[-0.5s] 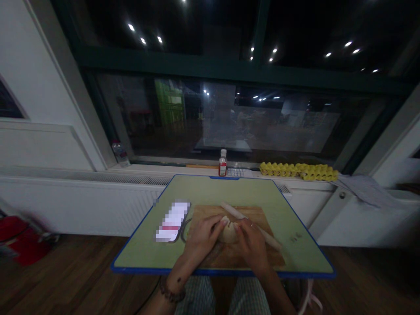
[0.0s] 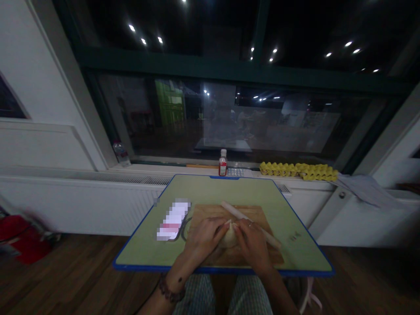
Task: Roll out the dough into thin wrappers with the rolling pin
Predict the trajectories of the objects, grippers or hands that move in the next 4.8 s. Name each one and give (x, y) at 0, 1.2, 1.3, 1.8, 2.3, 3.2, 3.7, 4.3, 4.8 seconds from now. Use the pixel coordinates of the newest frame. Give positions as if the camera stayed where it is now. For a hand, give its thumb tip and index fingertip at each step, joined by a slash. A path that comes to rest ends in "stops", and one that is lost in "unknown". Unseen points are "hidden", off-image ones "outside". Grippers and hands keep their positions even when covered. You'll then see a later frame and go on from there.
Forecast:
flat round piece of dough: (230, 235) (233, 243) (233, 241) (231, 241) (227, 241) (229, 245) stops
right hand: (236, 227)/(233, 233) (238, 226)/(235, 232) (236, 227)/(234, 227) (230, 233)/(227, 233) (236, 227)/(233, 225) (233, 224)/(231, 228) (233, 225)/(231, 229) (229, 225)/(230, 230) (245, 216)/(244, 208)

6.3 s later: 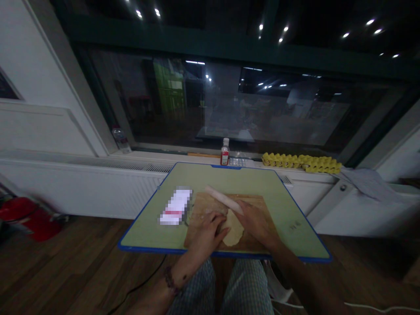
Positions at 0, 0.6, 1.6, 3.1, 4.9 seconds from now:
wooden rolling pin: (233, 205) (230, 213) (232, 214) (229, 214) (228, 204)
left hand: (228, 228)/(229, 220) (229, 234)/(232, 221) (220, 204)/(221, 197) (218, 209)/(222, 198) (219, 192)/(220, 184)
right hand: (237, 211)/(233, 205) (234, 219)/(227, 208) (235, 206)/(230, 196) (234, 205)/(229, 196) (229, 190)/(227, 187)

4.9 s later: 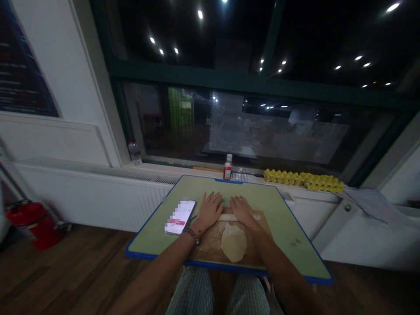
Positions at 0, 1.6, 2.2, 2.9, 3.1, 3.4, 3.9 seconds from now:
flat round piece of dough: (234, 242) hidden (230, 225) (227, 226) stops
wooden rolling pin: (230, 217) (240, 213) (241, 212) (231, 222) (229, 224) (227, 227) (226, 231)
right hand: (231, 204)/(229, 200) (242, 216)/(242, 212) (242, 215)/(242, 213) (233, 226)/(231, 219) (230, 229)/(229, 215) (232, 225)/(229, 217) (230, 237)/(231, 221)

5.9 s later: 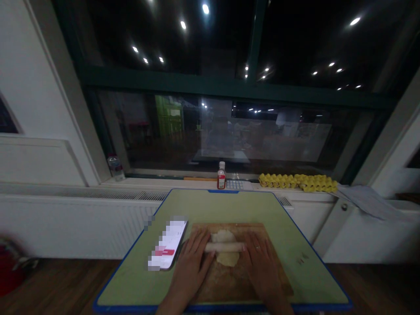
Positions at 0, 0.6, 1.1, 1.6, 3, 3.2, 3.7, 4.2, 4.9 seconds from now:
wooden rolling pin: (224, 248) (224, 244) (226, 256) (224, 248) (224, 243) (224, 245) (225, 248) (225, 253) (224, 244)
left hand: (210, 253)/(211, 234) (212, 247)/(211, 230) (208, 274)/(209, 246) (210, 256)/(210, 234) (211, 246)/(210, 227) (211, 249)/(210, 230) (210, 259)/(210, 236) (210, 267)/(209, 241) (213, 247)/(212, 230)
right hand: (245, 251)/(244, 235) (245, 247)/(242, 233) (249, 269)/(248, 248) (246, 255)/(244, 239) (246, 246)/(243, 233) (246, 248)/(244, 234) (245, 258)/(246, 239) (246, 265)/(247, 245) (244, 247)/(243, 234)

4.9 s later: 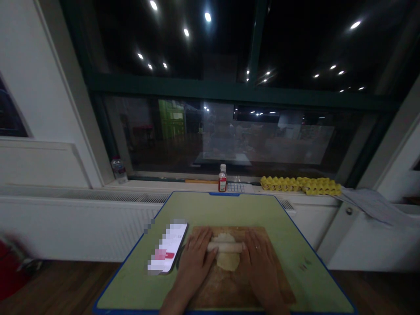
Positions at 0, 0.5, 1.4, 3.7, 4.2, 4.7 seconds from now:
wooden rolling pin: (224, 248) (226, 253) (225, 252) hidden (222, 246) (226, 256)
left hand: (213, 251)/(212, 233) (210, 266)/(211, 240) (212, 262)/(212, 237) unknown
right hand: (245, 252)/(243, 238) (245, 264)/(246, 244) (246, 262)/(245, 243) unknown

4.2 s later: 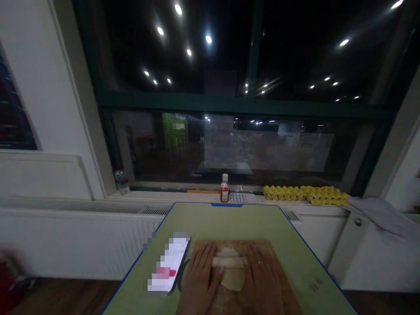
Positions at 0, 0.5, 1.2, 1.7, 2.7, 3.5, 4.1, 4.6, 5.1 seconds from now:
wooden rolling pin: (228, 262) (232, 273) (231, 273) (231, 262) (232, 268) (232, 263) (232, 264) (233, 272) (231, 261)
left hand: (218, 269)/(217, 246) (219, 293)/(216, 260) (216, 295)/(216, 264) (222, 270)/(219, 248) (219, 291)/(218, 260) (221, 275)/(220, 254) (220, 273)/(220, 251) (218, 294)/(219, 265) (220, 269)/(219, 246)
right hand: (249, 268)/(244, 253) (253, 288)/(251, 266) (249, 291)/(251, 265) (249, 269)/(249, 251) (248, 283)/(250, 260) (247, 270)/(249, 253) (249, 269)/(249, 252) (249, 290)/(251, 265) (249, 264)/(249, 249)

